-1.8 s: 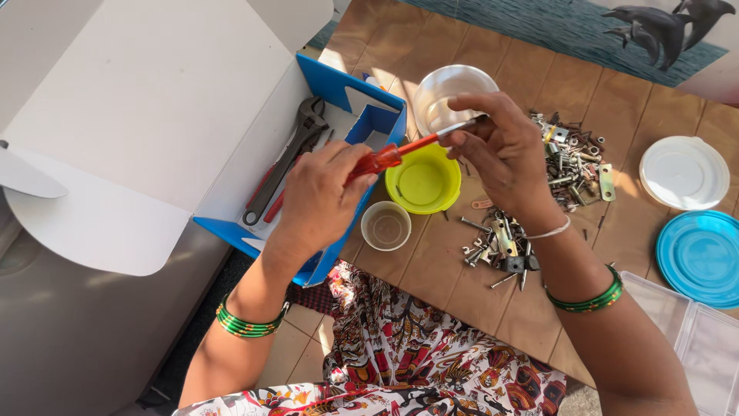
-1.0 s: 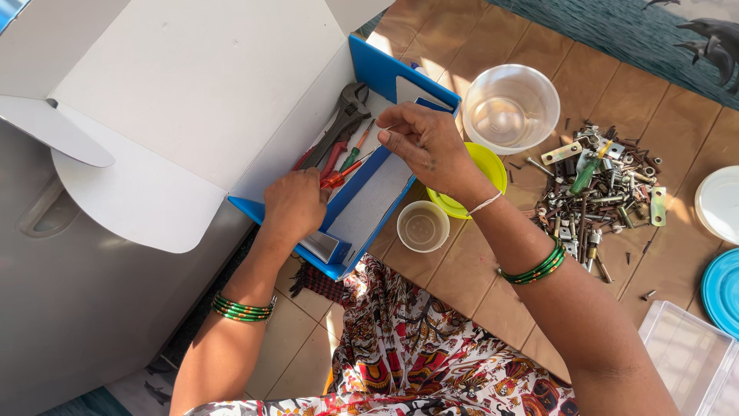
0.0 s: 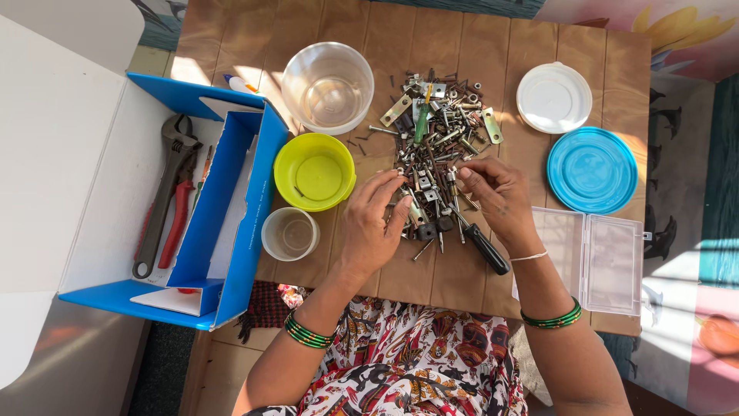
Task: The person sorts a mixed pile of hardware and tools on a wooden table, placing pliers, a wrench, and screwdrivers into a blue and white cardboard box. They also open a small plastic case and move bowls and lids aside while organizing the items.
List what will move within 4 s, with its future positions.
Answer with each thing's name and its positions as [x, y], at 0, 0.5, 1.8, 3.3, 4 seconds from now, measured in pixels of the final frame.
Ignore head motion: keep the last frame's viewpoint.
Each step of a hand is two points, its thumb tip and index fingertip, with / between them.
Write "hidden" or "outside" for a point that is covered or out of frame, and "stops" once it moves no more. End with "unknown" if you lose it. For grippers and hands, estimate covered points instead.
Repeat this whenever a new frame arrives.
left hand: [409, 197]/[401, 177] [410, 204]/[401, 179] [122, 282]/[136, 262] [251, 235]/[208, 217] [383, 261]/[368, 224]
right hand: [462, 171]/[457, 168] [430, 165]/[441, 163] [213, 256]/[176, 255] [353, 189]/[347, 173] [423, 203]/[420, 192]

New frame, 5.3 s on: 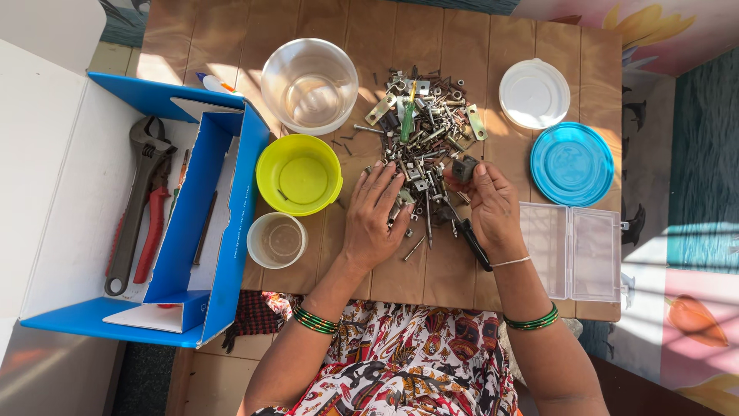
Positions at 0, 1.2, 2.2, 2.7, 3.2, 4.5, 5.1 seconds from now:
black-handled screwdriver: [471, 240] hidden [469, 229] [423, 198] [177, 213] hidden hidden
small black square bracket: [463, 170] [296, 100] stops
left hand: [406, 207]/[400, 176] [373, 183]/[368, 160] [420, 236]/[406, 191] [374, 244]/[359, 211] [88, 305]/[53, 269] [400, 273]/[397, 234] [420, 207]/[427, 172]
right hand: [480, 166]/[461, 167] [379, 93]/[368, 84] [464, 241]/[470, 214] [419, 216]/[407, 191] [197, 215]/[144, 220] [439, 234]/[438, 225] [435, 210]/[452, 193]

